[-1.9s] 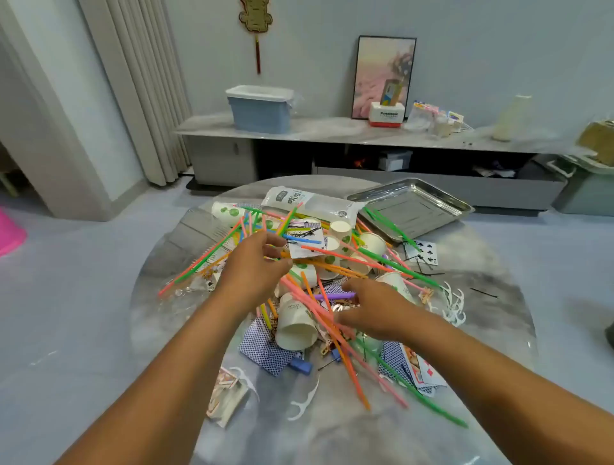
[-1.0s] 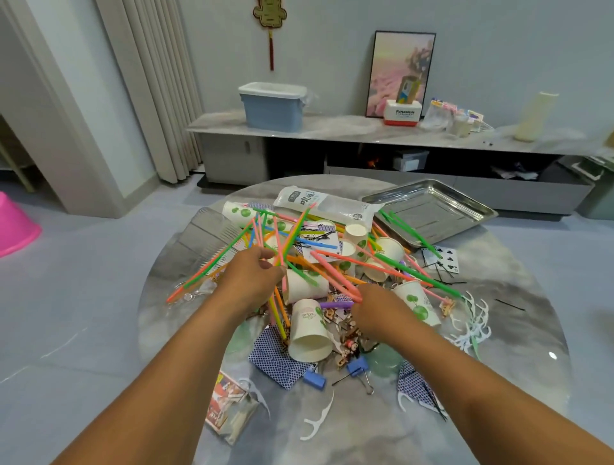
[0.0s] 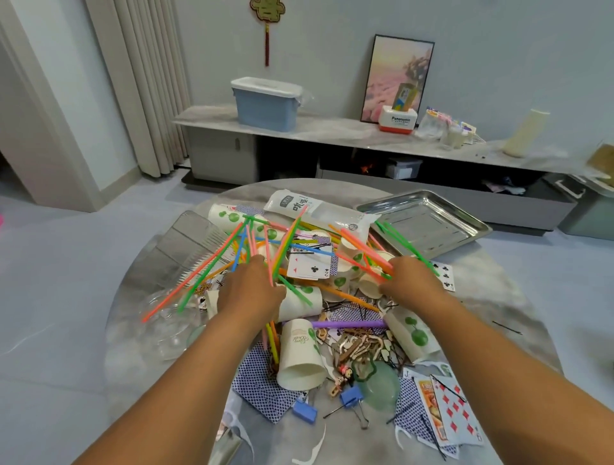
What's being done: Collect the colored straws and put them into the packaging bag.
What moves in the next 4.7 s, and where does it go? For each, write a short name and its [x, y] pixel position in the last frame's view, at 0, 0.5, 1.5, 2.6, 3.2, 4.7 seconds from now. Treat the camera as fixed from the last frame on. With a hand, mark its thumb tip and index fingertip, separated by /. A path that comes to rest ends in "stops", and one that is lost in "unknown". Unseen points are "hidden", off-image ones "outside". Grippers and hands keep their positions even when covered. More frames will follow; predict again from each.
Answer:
bundle of mostly orange and pink straws: [379, 266] [364, 221] [285, 232] [314, 237] [366, 218] [374, 335]
small bunch of yellow, green, pink and blue straws: [272, 278] [270, 281] [266, 286] [313, 280] [351, 190] hidden
single long green straw: hidden hidden [379, 372] [380, 382] [391, 402] hidden
left hand: [283, 285]/[261, 262] [271, 268]/[254, 239] [276, 279]/[258, 259] [318, 268]/[288, 223] [401, 253]/[359, 201] [437, 359]/[413, 334]
right hand: [384, 287]/[387, 281] [357, 222]/[367, 226] [277, 248]/[283, 256] [296, 235]/[297, 249] [333, 239]/[339, 244] [347, 351]/[343, 348]

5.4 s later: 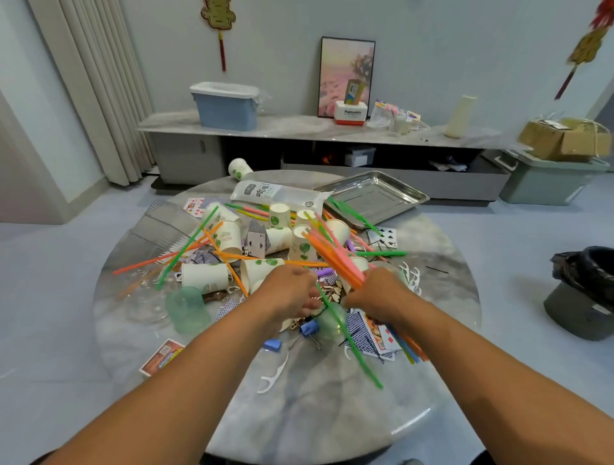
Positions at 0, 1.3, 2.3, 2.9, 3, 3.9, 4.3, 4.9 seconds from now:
bundle of mostly orange and pink straws: [357, 280] [293, 248] [298, 219] [303, 200] [302, 200] [301, 200] [302, 204] [298, 197]
pair of thin orange straws: [240, 266] [242, 265] [234, 224] [287, 215] [289, 197] hidden hidden hidden
green and orange pair of straws: [185, 248] [185, 248] [185, 248] [185, 248] [185, 248] [211, 226] [215, 227] [257, 162]
left hand: [314, 273]/[316, 276] [242, 276]/[233, 266] [232, 231]/[233, 235] [283, 223]/[296, 227] [281, 223]/[293, 228] [189, 241]/[193, 234] [197, 241]/[198, 236] [268, 165]/[260, 175]
right hand: [344, 302]/[357, 295] [299, 265]/[294, 257] [296, 238]/[297, 233] [282, 204]/[285, 205] [275, 206]/[283, 205] [282, 209]/[284, 197] [285, 212]/[286, 199] [276, 193]/[279, 196]

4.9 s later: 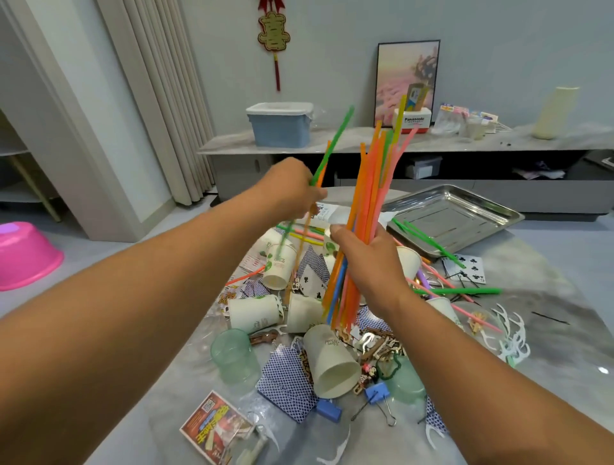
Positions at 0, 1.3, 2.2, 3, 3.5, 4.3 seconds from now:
bundle of mostly orange and pink straws: [363, 228] [368, 235] [378, 239] [387, 232] [409, 390] [433, 275]
green and orange pair of straws: [314, 187] [336, 237] [363, 230] hidden hidden hidden
single red-orange straw: [243, 277] [218, 289] [265, 231] [369, 199] hidden hidden
left hand: [325, 189]/[316, 201] [156, 302]/[166, 301] [214, 249]/[214, 246] [425, 251]/[375, 196] [493, 391]/[441, 345] [479, 282]/[427, 240]
right hand: [336, 223]/[339, 227] [338, 241]/[348, 223] [351, 242]/[346, 246] [354, 256]/[353, 246] [362, 414]/[367, 375] [390, 310]/[390, 303]

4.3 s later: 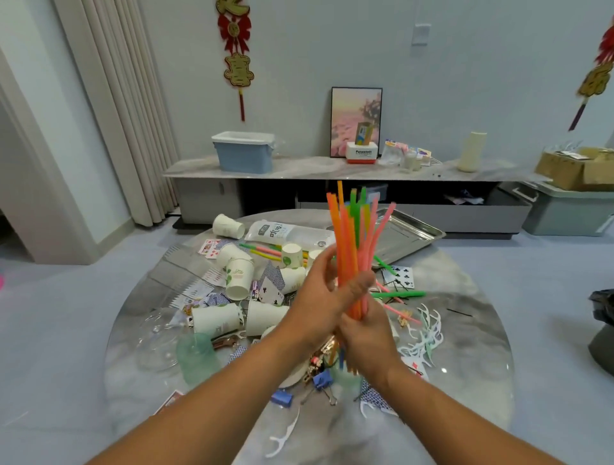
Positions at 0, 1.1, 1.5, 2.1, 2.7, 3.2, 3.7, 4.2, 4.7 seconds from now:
bundle of mostly orange and pink straws: [353, 273] [339, 229] [356, 196] [402, 199] [395, 234] [353, 223] [424, 199] [359, 213] [425, 184]
white plastic straw packaging bag: [292, 235] [292, 229] [305, 212] [308, 186] [313, 263] [292, 282] [267, 265] [319, 261] [282, 277]
left hand: [374, 272]/[351, 248] [279, 230]/[279, 234] [287, 219]/[287, 222] [322, 179]/[340, 196] [307, 259]/[304, 235] [344, 215]/[294, 169] [295, 271]/[299, 214] [344, 310]/[329, 184] [311, 290]/[309, 204]
right hand: [325, 302]/[326, 298] [332, 245]/[343, 238] [346, 216]/[355, 213] [369, 213]/[377, 218] [355, 250]/[367, 253] [315, 269]/[323, 260] [363, 212]/[369, 222] [330, 260]/[330, 253] [372, 186]/[377, 195]

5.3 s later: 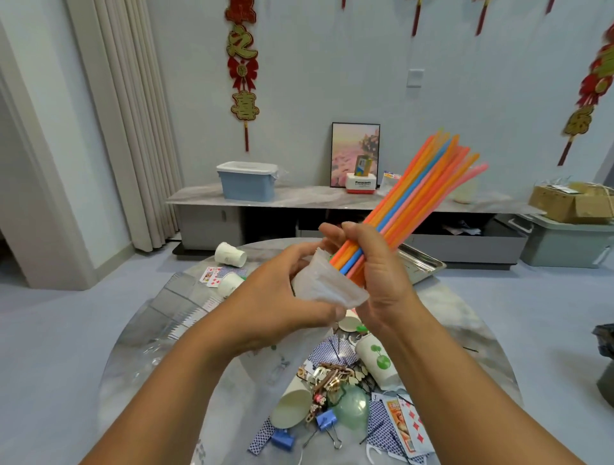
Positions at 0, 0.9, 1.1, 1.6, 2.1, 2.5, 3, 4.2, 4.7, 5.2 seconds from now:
bundle of mostly orange and pink straws: [398, 216] [267, 392] [245, 373] hidden hidden hidden hidden hidden hidden hidden
white plastic straw packaging bag: [283, 350] [283, 347] [269, 326] [251, 283] [257, 320] [267, 312] [264, 318] [282, 318] stops
bundle of mostly green, purple and pink straws: [370, 302] [370, 302] [370, 302] [370, 302] [370, 302] [371, 278] [365, 281] [363, 317] [372, 310] [365, 300]
left hand: [340, 314]/[333, 246] [335, 289]/[311, 224] [328, 267]/[284, 194] [282, 292]/[281, 216] [289, 326]/[311, 275] [296, 322]/[308, 268] [298, 351]/[309, 286] [344, 323]/[337, 288] [354, 327]/[354, 304] [351, 313]/[348, 301]
right hand: [334, 227]/[321, 235] [332, 197]/[298, 205] [297, 234]/[303, 242] [375, 240]/[365, 241] [367, 330]/[370, 324] [378, 284]/[379, 294] [372, 286]/[373, 286] [366, 331]/[375, 324] [378, 313]/[382, 304] [379, 308]/[385, 307]

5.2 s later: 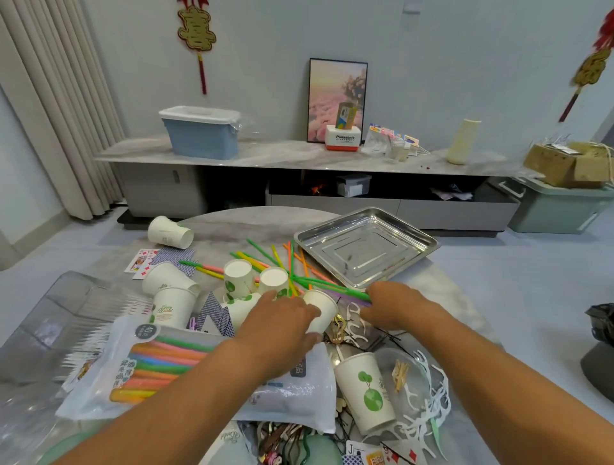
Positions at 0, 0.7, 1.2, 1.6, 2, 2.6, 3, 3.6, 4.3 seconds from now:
bundle of mostly green, purple and pink straws: [343, 290] [328, 227] [284, 251] [276, 255] [264, 258] [270, 248] [286, 254] [283, 179] [200, 126]
white paper cup with green leaves: [319, 312] [288, 305] stops
left hand: [322, 328]/[319, 307] [218, 256]/[226, 250] [210, 259]/[215, 265] [229, 260]/[228, 268] [239, 263]/[246, 271] [244, 271]/[247, 267] [249, 274]/[254, 273] [280, 154]/[293, 178] [237, 90]/[224, 111]
right hand: [361, 309]/[368, 306] [346, 249]/[354, 252] [274, 257]/[300, 269] [256, 261]/[288, 266] [259, 281]/[278, 271] [280, 258]/[281, 255] [292, 272]/[297, 261] [278, 197]/[276, 190] [220, 258]/[246, 256]

